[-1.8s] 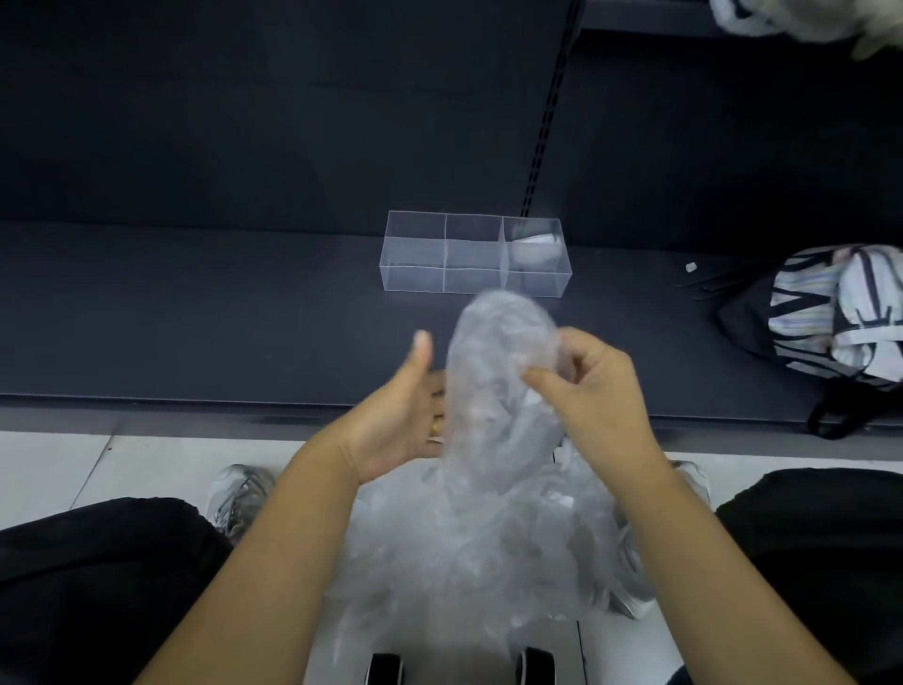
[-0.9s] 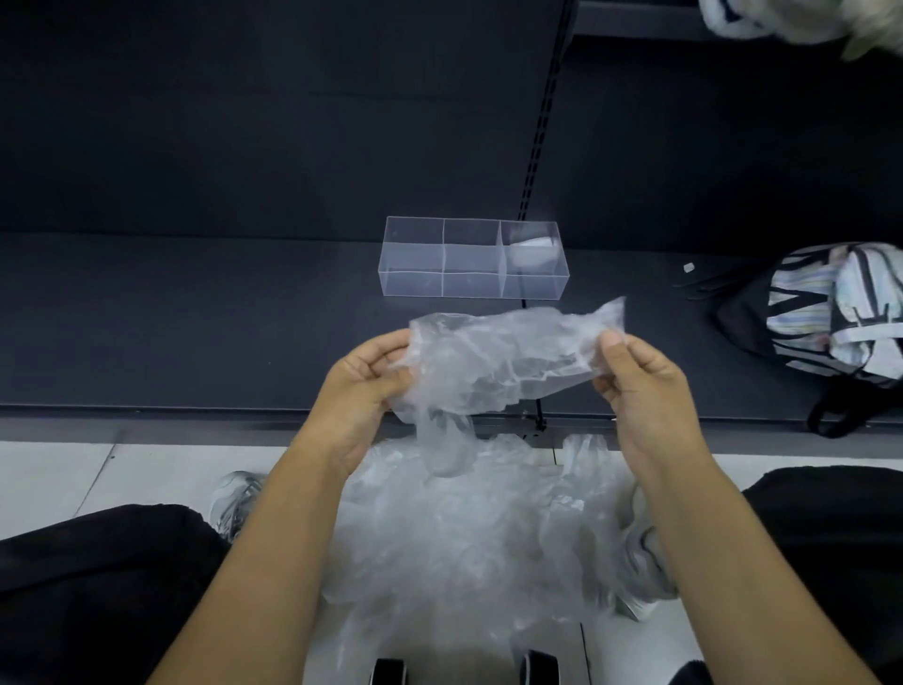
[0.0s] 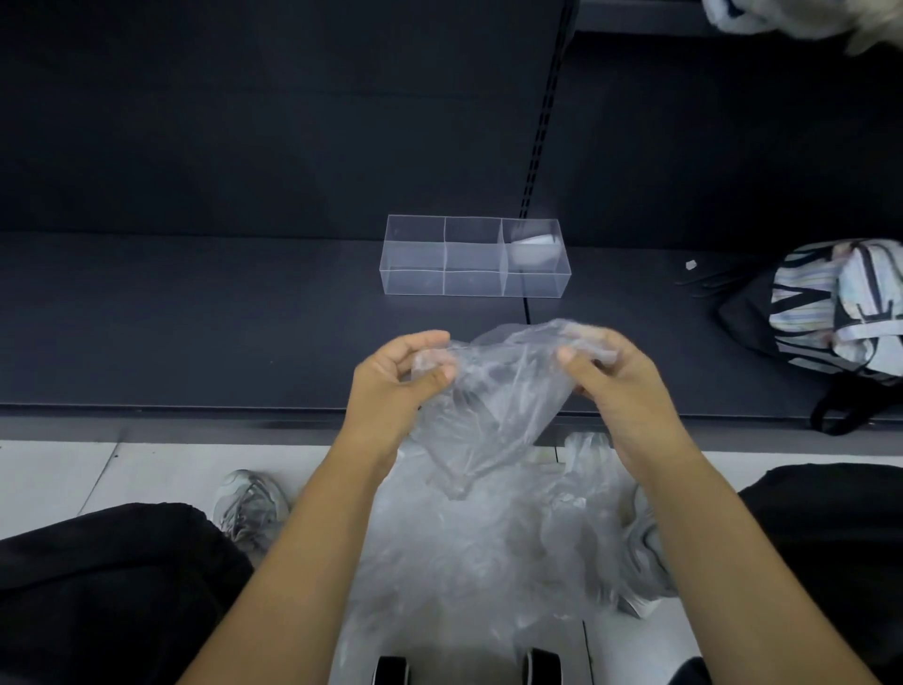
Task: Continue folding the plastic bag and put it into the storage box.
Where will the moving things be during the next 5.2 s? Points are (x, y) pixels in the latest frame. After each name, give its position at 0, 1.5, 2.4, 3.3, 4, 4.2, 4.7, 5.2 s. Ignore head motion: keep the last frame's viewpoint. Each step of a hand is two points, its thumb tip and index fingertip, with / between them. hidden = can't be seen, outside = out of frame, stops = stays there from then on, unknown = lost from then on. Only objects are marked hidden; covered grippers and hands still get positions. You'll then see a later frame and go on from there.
translucent plastic bag: (497, 393) (457, 416) (465, 369) (446, 362) (428, 366) stops
left hand: (458, 366)/(450, 335) (444, 327)/(453, 331) (371, 301)/(374, 308) (409, 308)/(415, 321) (376, 307)/(380, 325) (395, 311)/(393, 335) (363, 295)/(369, 317) (348, 405)/(363, 432)
right hand: (559, 348)/(556, 335) (512, 441)/(512, 424) (532, 357)/(528, 361) (542, 341)/(526, 328) (548, 306)/(536, 325) (549, 340)/(550, 332) (582, 301)/(579, 295) (486, 432)/(492, 435)

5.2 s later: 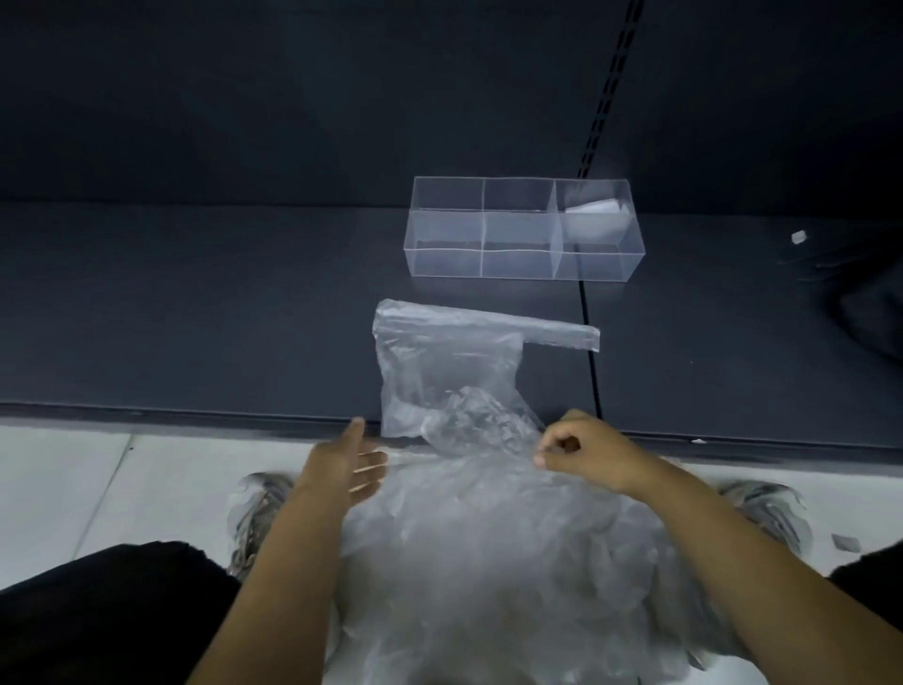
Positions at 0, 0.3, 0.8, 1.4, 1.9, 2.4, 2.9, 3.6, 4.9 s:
translucent plastic bag: (459, 381) (465, 380) (474, 380) (489, 385) (465, 382) (474, 384) (483, 379) (498, 378) (506, 371)
left hand: (365, 418)/(383, 449) (404, 409)/(421, 434) (400, 429)/(406, 437) (427, 437)/(426, 448) (389, 439)/(400, 443) (384, 457)/(383, 453) (435, 437)/(428, 455) (433, 432)/(433, 444) (461, 336)/(438, 299)
right hand: (530, 460)/(538, 462) (555, 425)/(588, 440) (622, 395)/(629, 416) (660, 420)/(668, 410) (440, 371)/(455, 337) (458, 378)/(472, 335) (450, 392)/(461, 349) (465, 387)/(480, 345) (543, 325)/(569, 291)

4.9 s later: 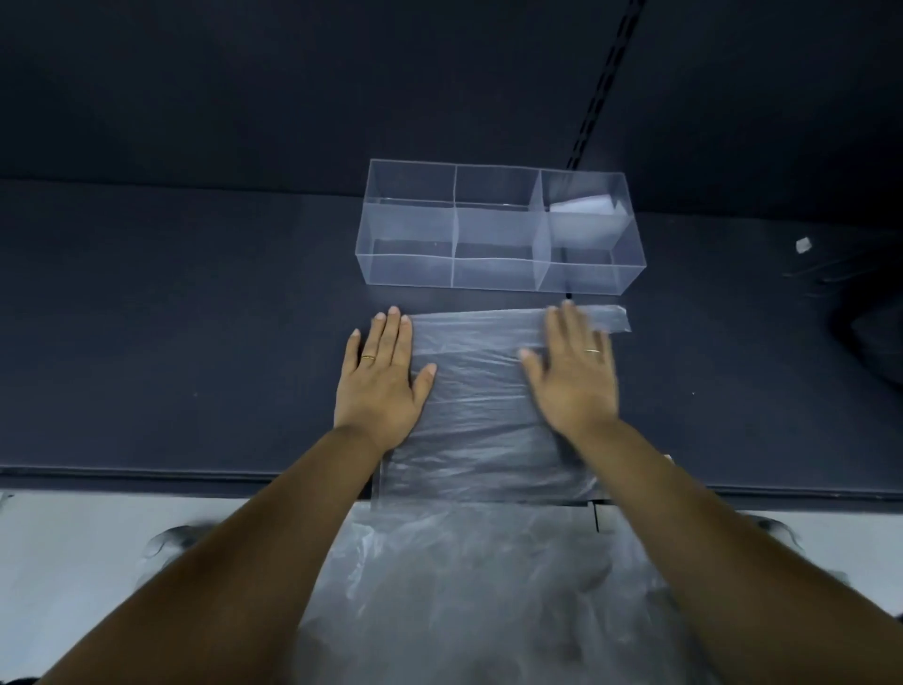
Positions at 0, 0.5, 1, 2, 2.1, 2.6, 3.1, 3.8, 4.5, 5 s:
translucent plastic bag: (483, 403) (474, 406) (454, 405) (452, 363) (454, 364) (444, 358) (455, 365) (468, 396) (455, 408) (454, 414)
left hand: (429, 363)/(400, 314) (390, 525)/(408, 475) (346, 461)/(349, 463) (346, 308)/(339, 305) (360, 335)/(379, 312) (430, 400)/(409, 338) (419, 415)/(391, 338) (423, 476)/(450, 442) (352, 403)/(360, 423) (422, 460)/(391, 396)
right hand: (526, 347)/(556, 305) (444, 552)/(452, 474) (610, 465)/(603, 462) (599, 337)/(602, 350) (600, 340)/(609, 345) (430, 363)/(449, 317) (510, 405)/(520, 379) (503, 480)/(511, 401) (542, 395)/(540, 405) (465, 409)/(464, 360)

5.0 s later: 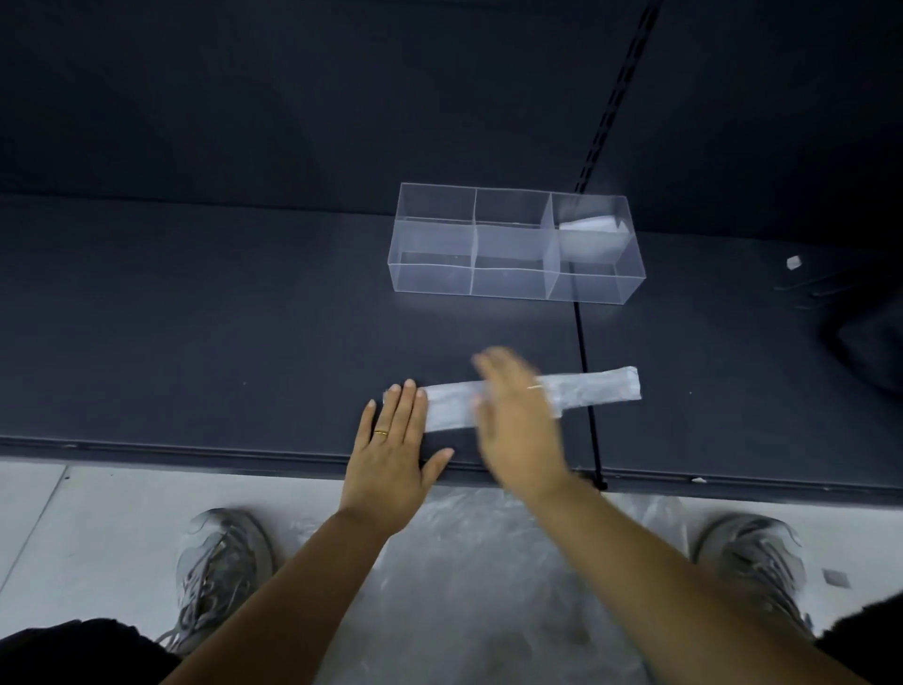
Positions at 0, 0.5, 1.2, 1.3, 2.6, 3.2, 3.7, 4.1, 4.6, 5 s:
translucent plastic bag: (473, 404) (501, 402) (506, 401) (514, 414) (480, 426) (472, 417) (465, 421) (455, 422) stops
left hand: (443, 444)/(416, 389) (446, 444)/(417, 391) (432, 430)/(414, 371) (437, 413)/(419, 368) (428, 386)/(432, 391) (526, 478)/(512, 422) (454, 408)/(465, 412) (411, 406)/(410, 398) (469, 443)/(434, 387) (472, 451)/(428, 388)
right hand: (482, 399)/(482, 356) (546, 411)/(572, 360) (625, 406)/(623, 411) (624, 437)/(626, 435) (524, 436)/(527, 423) (518, 432)/(522, 429) (494, 435)/(491, 409) (479, 418)/(482, 415) (481, 425)/(501, 411) (464, 424)/(475, 424)

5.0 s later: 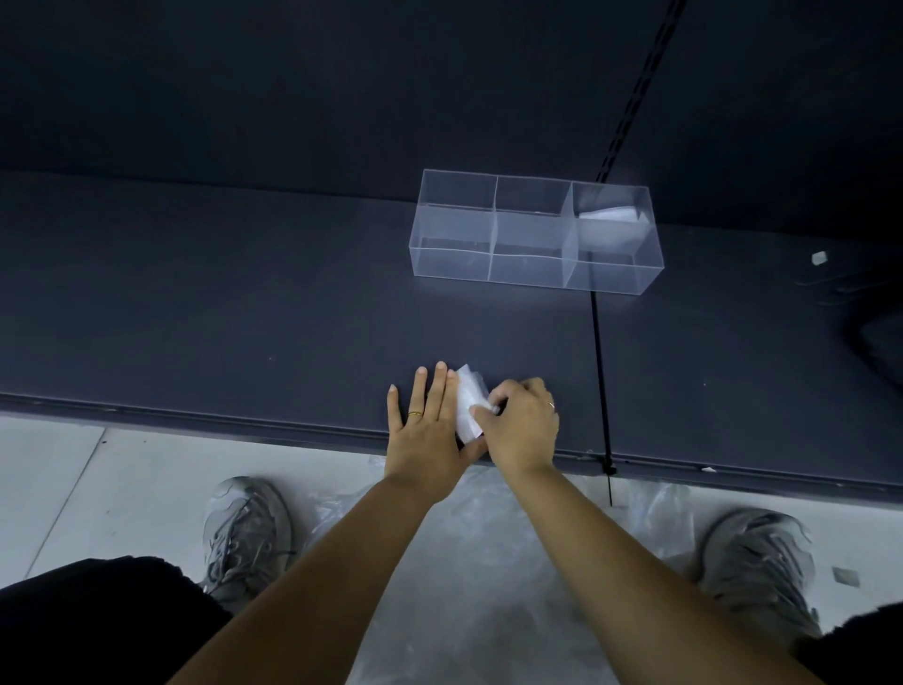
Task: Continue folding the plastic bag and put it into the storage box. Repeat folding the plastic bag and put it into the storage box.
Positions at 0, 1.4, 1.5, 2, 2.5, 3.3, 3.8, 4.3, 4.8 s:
translucent plastic bag: (471, 401) (610, 223) (611, 221) (617, 226) stops
translucent plastic bag: hidden hidden hidden hidden (667, 630) (579, 630) (615, 661) (638, 642) (558, 625)
left hand: (486, 429)/(444, 368) (493, 368)/(466, 334) (493, 369)/(466, 332) (476, 408)/(456, 360) (641, 541)/(594, 455) (527, 448)/(559, 493) (622, 682)/(551, 455) (538, 514)/(548, 539) (464, 478)/(483, 491)
right hand: (479, 405)/(489, 405) (626, 207)/(681, 208) (632, 209)/(673, 212) (581, 573)/(645, 525) (797, 456)/(744, 491) (585, 574)/(617, 563) (731, 508)/(740, 576) (814, 497)/(824, 580) (680, 565)/(622, 521)

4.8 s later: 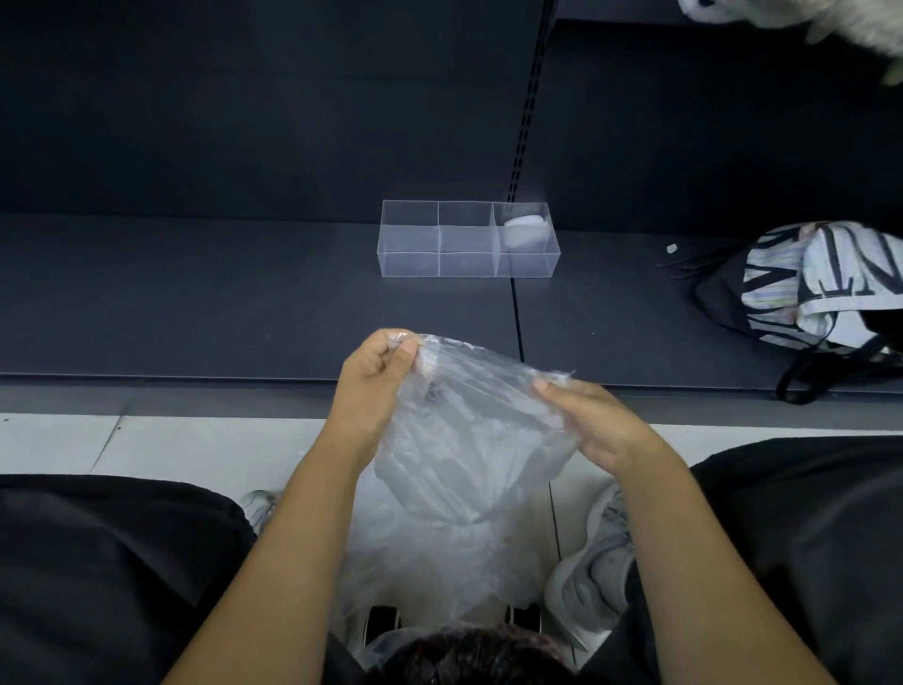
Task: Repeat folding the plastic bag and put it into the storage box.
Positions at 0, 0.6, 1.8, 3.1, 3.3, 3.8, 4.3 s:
translucent plastic bag: (473, 428) (480, 450) (397, 367) (431, 316) (428, 318) (427, 326) (445, 339)
left hand: (410, 340)/(422, 349) (492, 365)/(492, 359) (316, 291)/(326, 304) (411, 361)/(407, 367) (384, 353)/(388, 351) (382, 376)/(377, 370) (362, 376)/(360, 376)
right hand: (532, 375)/(515, 383) (488, 368)/(497, 383) (516, 352)/(514, 365) (490, 363)/(492, 361) (517, 351)/(518, 347) (533, 329)/(533, 335) (558, 360)/(564, 359)

